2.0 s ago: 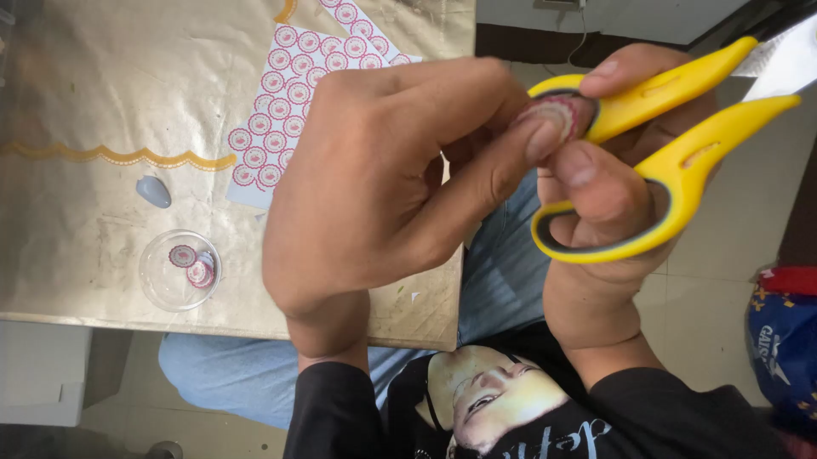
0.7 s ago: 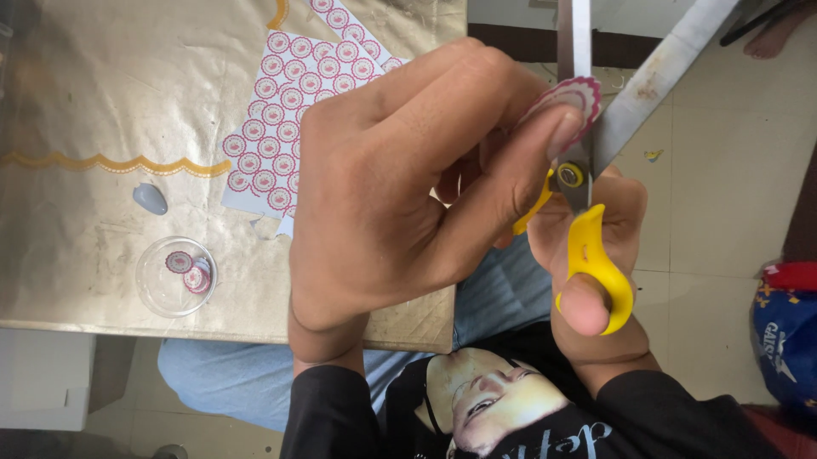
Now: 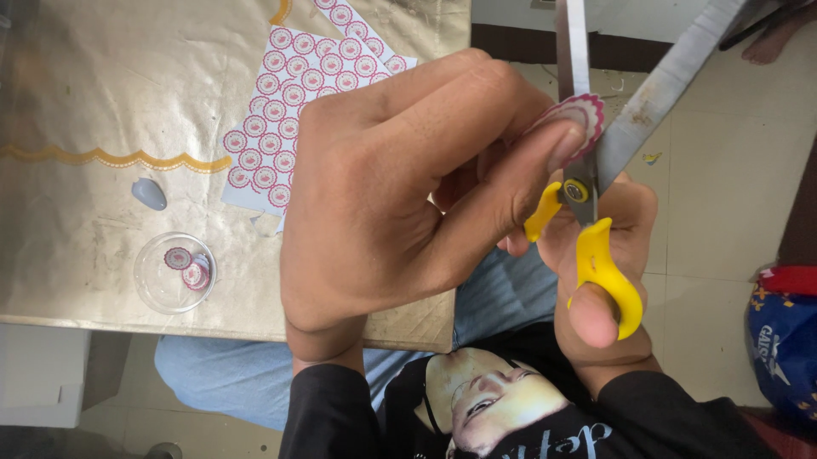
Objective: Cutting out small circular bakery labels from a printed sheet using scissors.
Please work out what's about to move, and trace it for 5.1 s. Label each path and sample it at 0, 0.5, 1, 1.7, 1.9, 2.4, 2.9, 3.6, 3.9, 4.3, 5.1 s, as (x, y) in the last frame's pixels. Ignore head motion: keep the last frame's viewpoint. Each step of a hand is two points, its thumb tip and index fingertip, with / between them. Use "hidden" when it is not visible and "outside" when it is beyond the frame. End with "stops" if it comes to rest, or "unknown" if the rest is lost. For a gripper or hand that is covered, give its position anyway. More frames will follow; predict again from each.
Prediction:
yellow-handled scissors: (578, 189) (577, 186) (611, 173) (634, 176) (621, 182) (595, 219) (610, 223) (606, 216) (603, 219) (589, 227) (589, 223)
round pink-edged bakery label: (573, 124) (572, 121) (622, 121) (646, 130) (623, 133) (589, 182) (602, 191) (598, 184) (590, 191) (567, 205) (566, 190)
left hand: (551, 136)/(531, 156) (548, 135)/(534, 152) (605, 149)/(559, 167) (600, 170)/(545, 201) (598, 167)/(525, 199) (564, 205)/(502, 221) (575, 222)/(512, 237) (567, 203)/(511, 223) (557, 213)/(517, 226) (541, 227)/(500, 241) (545, 178)/(544, 191)
right hand: (602, 290)/(549, 188) (604, 292)/(557, 202) (585, 192)/(552, 181) (594, 175)/(556, 186) (579, 180)/(556, 183) (551, 214)/(551, 197) (653, 343)/(564, 209) (634, 312)/(551, 198) (649, 356)/(544, 215) (663, 368)/(537, 222) (659, 363)/(531, 203)

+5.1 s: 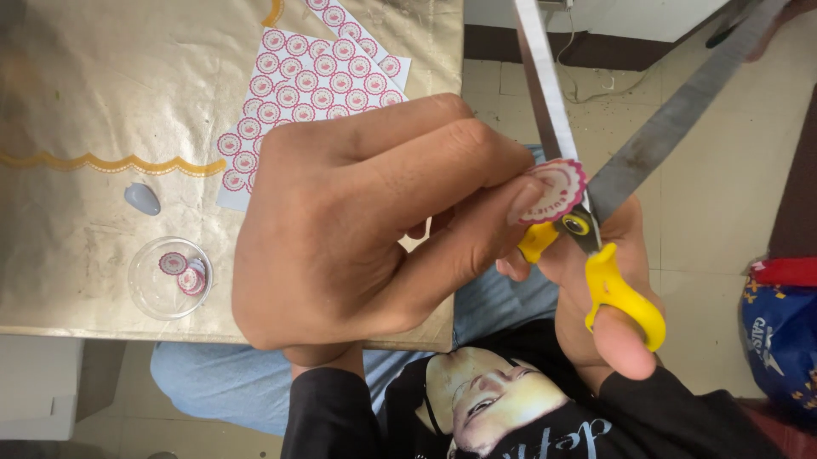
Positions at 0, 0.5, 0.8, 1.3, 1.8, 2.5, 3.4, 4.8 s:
yellow-handled scissors: (578, 223) (561, 225) (554, 217) (550, 213) (547, 214) (742, 134) (731, 168) (770, 179)
round pink-edged bakery label: (551, 191) (527, 194) (519, 183) (512, 177) (508, 181) (522, 204) (537, 262) (509, 191)
left hand: (531, 179)/(529, 193) (516, 181)/(492, 197) (507, 163)/(484, 186) (495, 157)/(470, 192) (494, 165)/(471, 179) (509, 194)/(493, 195) (526, 263)/(531, 233) (481, 200)/(477, 201)
right hand: (649, 360)/(521, 204) (598, 281)/(518, 221) (554, 236)/(516, 232) (598, 313)/(514, 217) (585, 299)/(516, 241) (555, 213)/(593, 147) (565, 265)/(594, 205) (582, 232)/(635, 170)

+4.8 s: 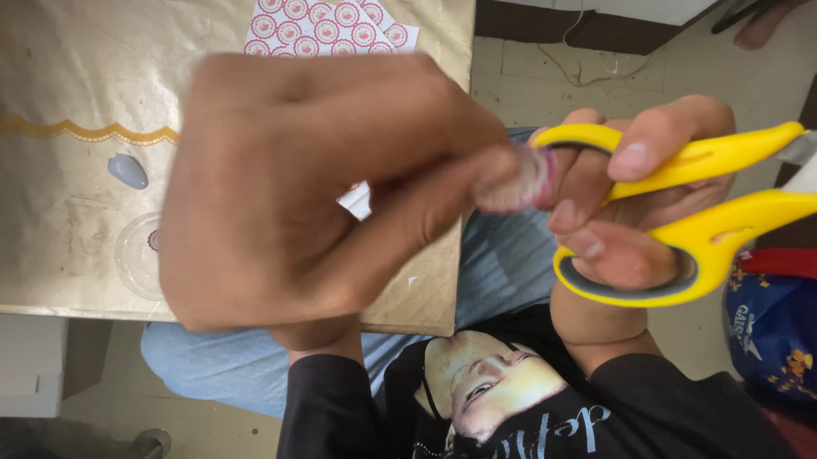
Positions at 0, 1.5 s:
yellow-handled scissors: (779, 172) (567, 122)
round pink-edged bakery label: (521, 179) (446, 185)
left hand: (491, 188)/(487, 189) (342, 176)/(337, 172)
right hand: (586, 224)/(640, 163) (448, 200)/(478, 153)

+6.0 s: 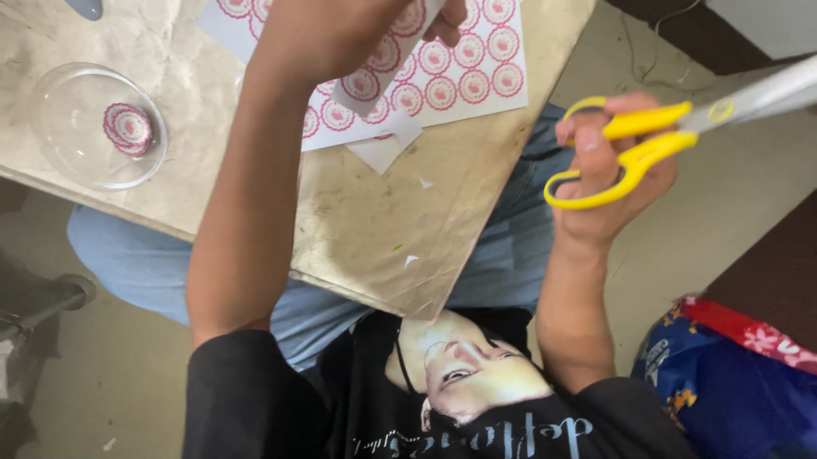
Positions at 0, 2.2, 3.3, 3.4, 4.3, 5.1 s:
yellow-handled scissors: (696, 121) (735, 60) (606, 169) (605, 172) (597, 171) (671, 182)
paper strip of printed labels: (387, 54) (597, 43) hidden hidden (639, 146) (649, 132)
right hand: (591, 138)/(613, 114) (679, 80)/(637, 54) (624, 275)/(566, 174) (636, 276)/(559, 178) (652, 275)/(560, 179) (705, 280)/(517, 120)

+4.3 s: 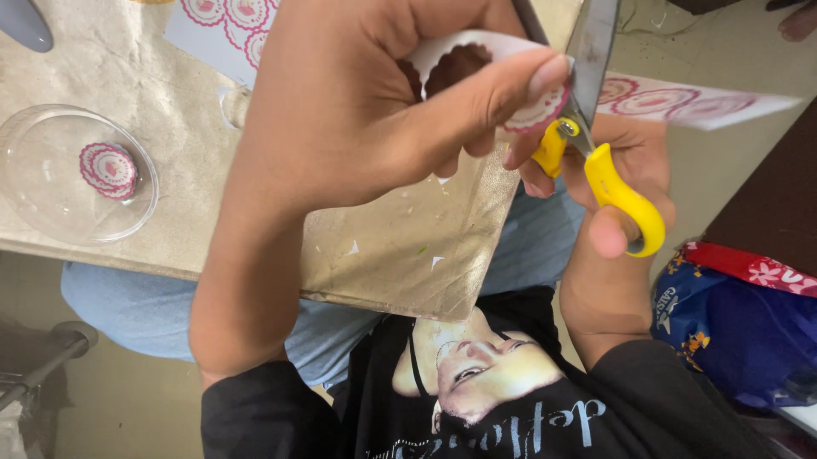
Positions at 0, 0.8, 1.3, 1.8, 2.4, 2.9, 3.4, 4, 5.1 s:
yellow-handled scissors: (571, 130) (645, 132) (635, 149) (638, 150) (627, 146) (620, 57) (601, 104) (605, 140) (629, 114)
paper strip of printed labels: (600, 97) (605, 79) (589, 104) (596, 106) (603, 98) (629, 6) (582, 22) (577, 60) (625, 52)
left hand: (559, 72)/(529, 99) (565, 100)/(567, 125) (544, 123)/(549, 147) (547, 126)/(549, 146) (554, 112)/(564, 134) (578, 143)/(483, 76) (562, 69)/(541, 55) (560, 100)/(545, 118) (590, 85)/(560, 104)
right hand: (638, 236)/(535, 144) (689, 238)/(476, 87) (679, 297)/(452, 88) (684, 291)/(449, 104) (682, 282)/(518, 132) (637, 214)/(543, 131) (629, 136)/(573, 83) (672, 273)/(547, 133) (634, 121)/(566, 125)

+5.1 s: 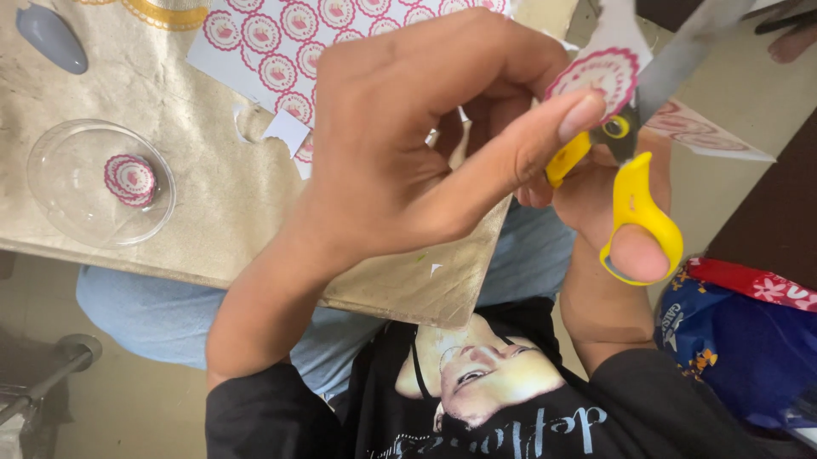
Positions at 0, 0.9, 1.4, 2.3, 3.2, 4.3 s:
yellow-handled scissors: (618, 128) (593, 139) (599, 146) (626, 144) (586, 180) (583, 172)
paper strip of printed labels: (609, 70) (590, 76) (600, 79) (584, 76) (551, 114) (551, 107)
left hand: (578, 100)/(550, 117) (541, 98)/(549, 98) (546, 99)/(559, 96) (580, 119)/(571, 126) (539, 171)/(517, 165) (544, 154)/(536, 165)
right hand: (622, 134)/(558, 137) (643, 200)/(564, 97) (657, 219)/(565, 102) (666, 166)/(560, 126) (662, 278)/(548, 159) (622, 203)/(565, 178)

